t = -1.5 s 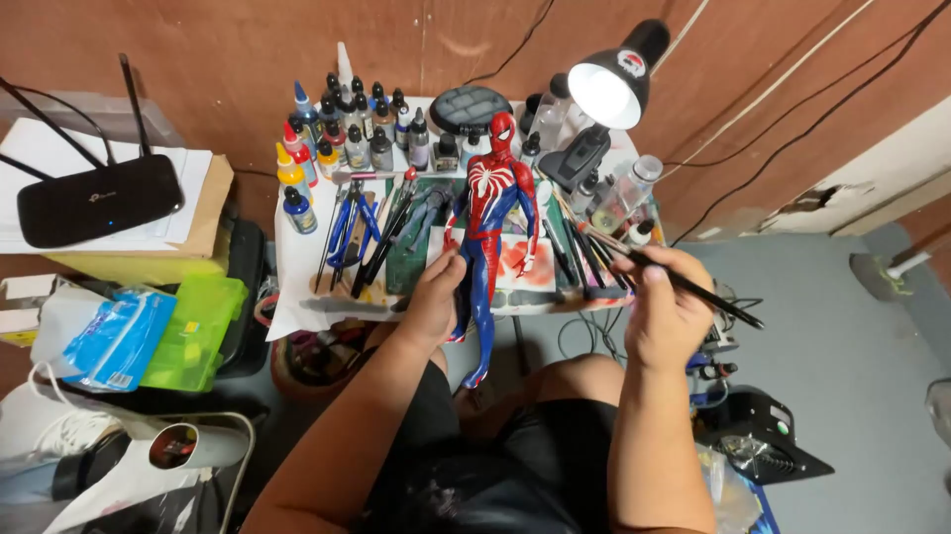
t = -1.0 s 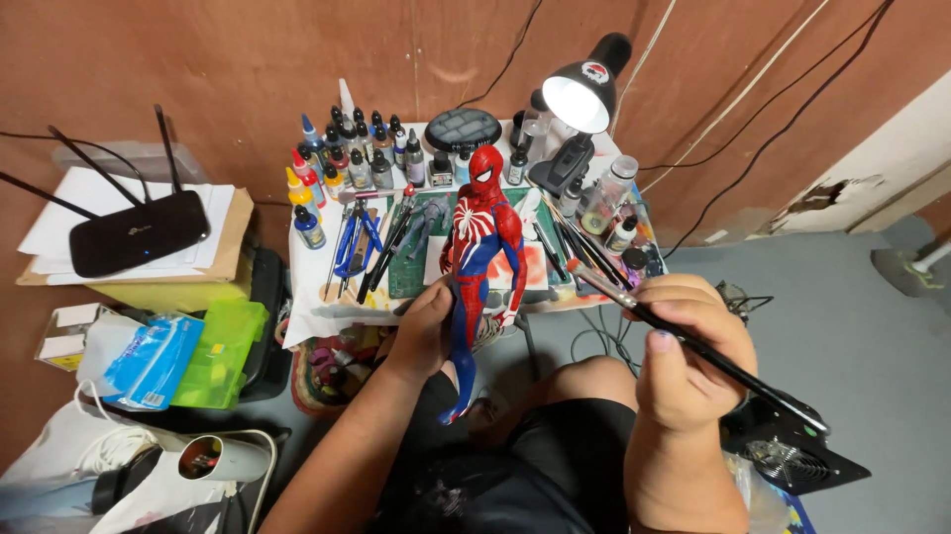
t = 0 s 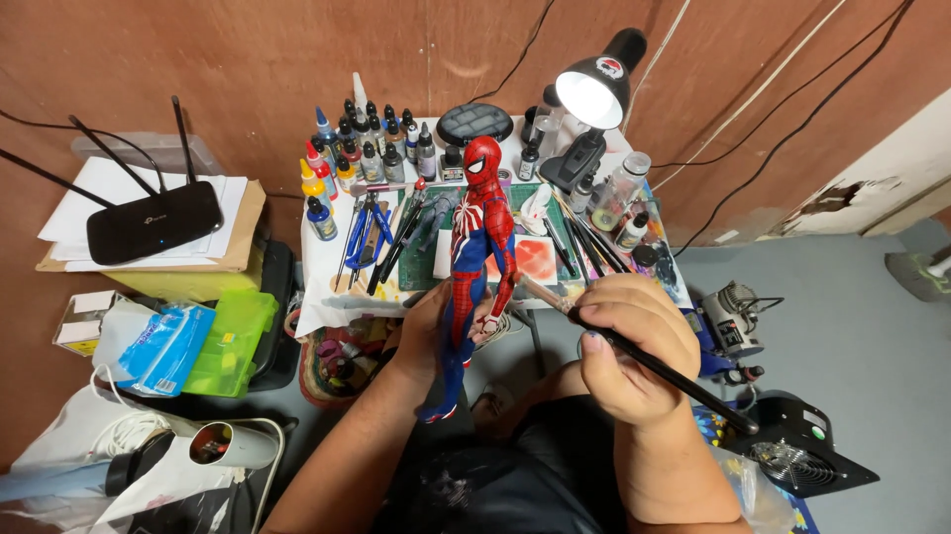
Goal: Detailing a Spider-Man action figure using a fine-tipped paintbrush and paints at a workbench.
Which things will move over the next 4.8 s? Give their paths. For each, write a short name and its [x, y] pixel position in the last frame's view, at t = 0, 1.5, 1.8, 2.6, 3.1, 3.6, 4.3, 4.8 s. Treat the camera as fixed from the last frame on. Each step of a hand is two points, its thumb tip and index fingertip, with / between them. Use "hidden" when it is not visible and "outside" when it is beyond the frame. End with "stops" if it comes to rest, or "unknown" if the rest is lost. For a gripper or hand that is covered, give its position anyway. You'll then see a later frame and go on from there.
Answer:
long black-handled paintbrush: [639, 353] [620, 350] [614, 347] [614, 362] [601, 364] [593, 373] [601, 358] [607, 354]
left hand: [451, 281]/[491, 292] [447, 281]/[488, 296] [444, 280]/[489, 295] [443, 271]/[484, 289] [446, 276]/[485, 291] [446, 280]/[481, 288] stops
right hand: [583, 329]/[584, 317] [572, 328]/[568, 316] [563, 326]/[562, 316] [563, 342]/[560, 328] [555, 344]/[551, 328] [544, 353]/[541, 341] [553, 342]/[549, 334] [555, 331]/[552, 323]

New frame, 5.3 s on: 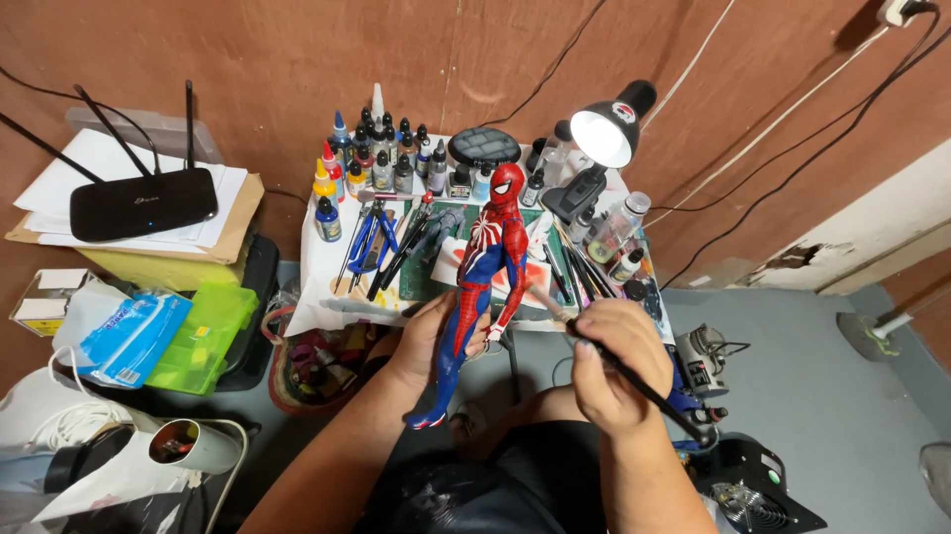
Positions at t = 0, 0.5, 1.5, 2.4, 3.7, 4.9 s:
Spider-Man action figure: [477, 283] [476, 285] [478, 285] [503, 281] [500, 270] [503, 271]
long black-handled paintbrush: [618, 365] [621, 361] [625, 373] [627, 368] [599, 405] [623, 381]
left hand: [456, 291]/[485, 302] [456, 293]/[483, 305] [457, 293]/[478, 298] [499, 325]/[486, 305] [468, 326]/[458, 297] [465, 327]/[459, 300]
right hand: [576, 340]/[575, 329] [582, 339]/[577, 328] [574, 348]/[572, 341] [590, 347]/[590, 331] [563, 372]/[565, 356] [582, 350]/[578, 337]

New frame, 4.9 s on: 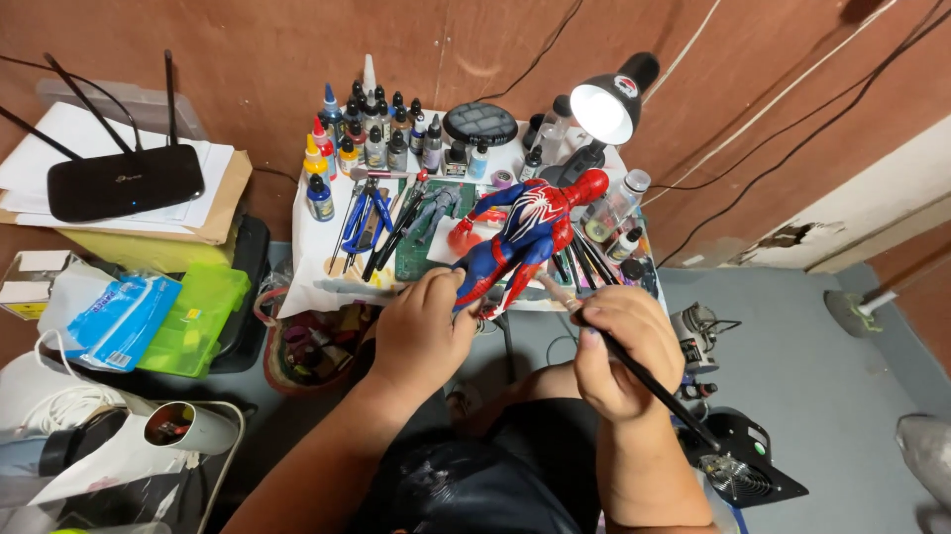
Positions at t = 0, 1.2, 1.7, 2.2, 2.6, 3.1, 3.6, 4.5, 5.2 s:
Spider-Man action figure: [502, 249] [503, 250] [503, 260] [503, 266] [503, 267] [506, 267] [513, 275] [497, 263] [479, 258]
long black-handled paintbrush: [627, 360] [590, 379] [614, 358] [598, 357] [607, 345] [626, 350] [619, 326] [678, 319] [605, 345]
left hand: [464, 306]/[458, 279] [469, 307]/[461, 276] [493, 313]/[471, 282] [493, 315]/[474, 283] [488, 313]/[472, 282] [494, 319]/[475, 288] [500, 323]/[482, 298] [485, 291]/[483, 277] [467, 289]/[467, 285]
right hand: [586, 330]/[582, 317] [548, 351]/[544, 336] [571, 330]/[567, 315] [549, 324]/[545, 315] [567, 315]/[562, 303] [580, 324]/[574, 310] [586, 291]/[582, 286] [651, 286]/[647, 275] [563, 310]/[563, 300]

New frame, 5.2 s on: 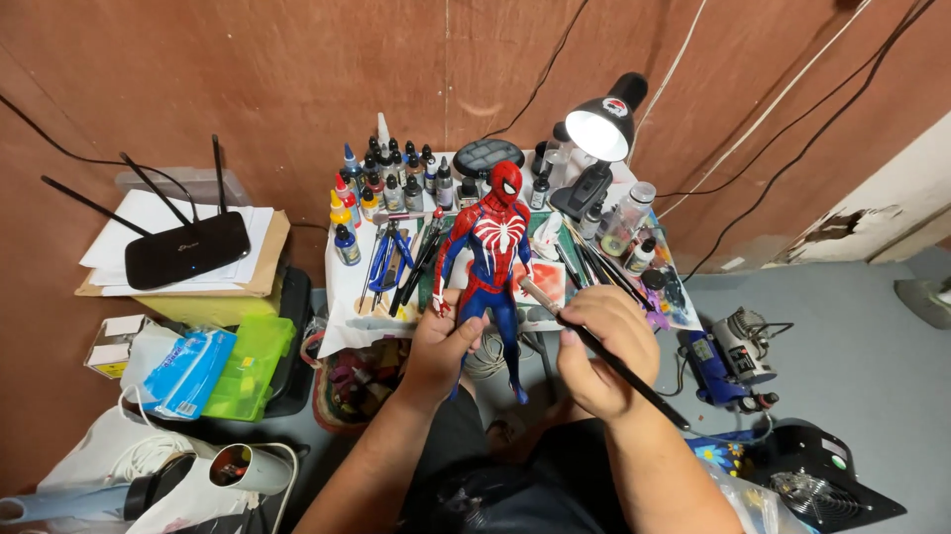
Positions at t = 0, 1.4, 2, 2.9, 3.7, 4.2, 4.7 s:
long black-handled paintbrush: [605, 355] [592, 350] [588, 355] [590, 366] [582, 358] [590, 366] [573, 362]
right hand: [560, 325]/[560, 316] [551, 322]/[546, 313] [550, 327]/[545, 316] [549, 338]/[544, 330] [543, 333]/[539, 323] [548, 340]/[543, 331] [534, 335]/[532, 328]

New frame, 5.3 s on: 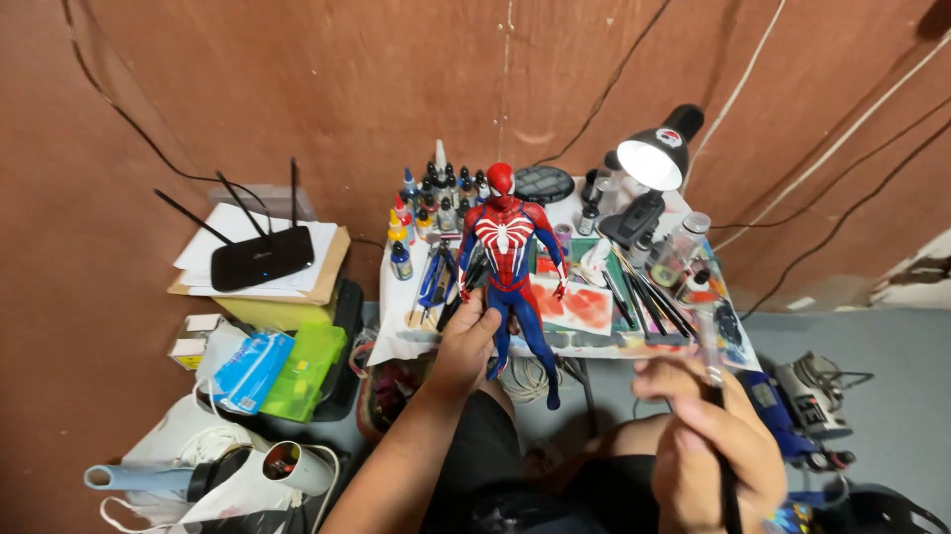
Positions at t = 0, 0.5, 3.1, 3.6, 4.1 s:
Spider-Man action figure: [510, 283] [497, 269] [311, 130] [502, 307] [520, 322]
long black-handled paintbrush: [719, 423] hidden [639, 412] [913, 116] [761, 83]
left hand: [497, 308]/[506, 281] [494, 293]/[495, 259] [300, 168]/[320, 166] [479, 336]/[491, 303] [495, 348]/[510, 327]

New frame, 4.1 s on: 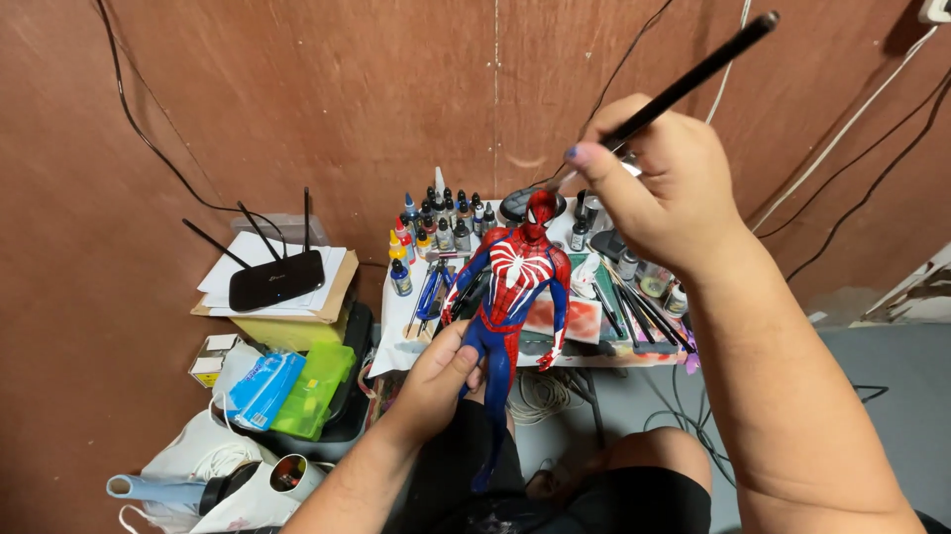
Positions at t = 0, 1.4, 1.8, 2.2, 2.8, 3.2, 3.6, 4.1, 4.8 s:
Spider-Man action figure: [499, 326] [497, 330] [482, 292] [443, 187] [426, 153] [415, 143] [409, 142] [459, 239] [491, 265]
long black-handled paintbrush: [661, 102] [667, 114] [727, 117] [701, 251] [690, 299] [663, 320] [654, 325] [628, 268] [564, 244]
left hand: [475, 349]/[491, 332] [472, 352]/[490, 333] [459, 313]/[478, 302] [428, 208]/[439, 193] [417, 173]/[428, 161] [408, 165]/[418, 152] [402, 167]/[412, 151] [444, 264]/[454, 249] [478, 282]/[491, 276]
right hand: [575, 146]/[591, 148] [585, 172]/[590, 171] [656, 121]/[647, 133] [666, 237]/[652, 245] [660, 287]/[648, 288] [627, 310]/[621, 304] [623, 310]/[617, 297] [609, 266]/[606, 267] [549, 255]/[550, 259]

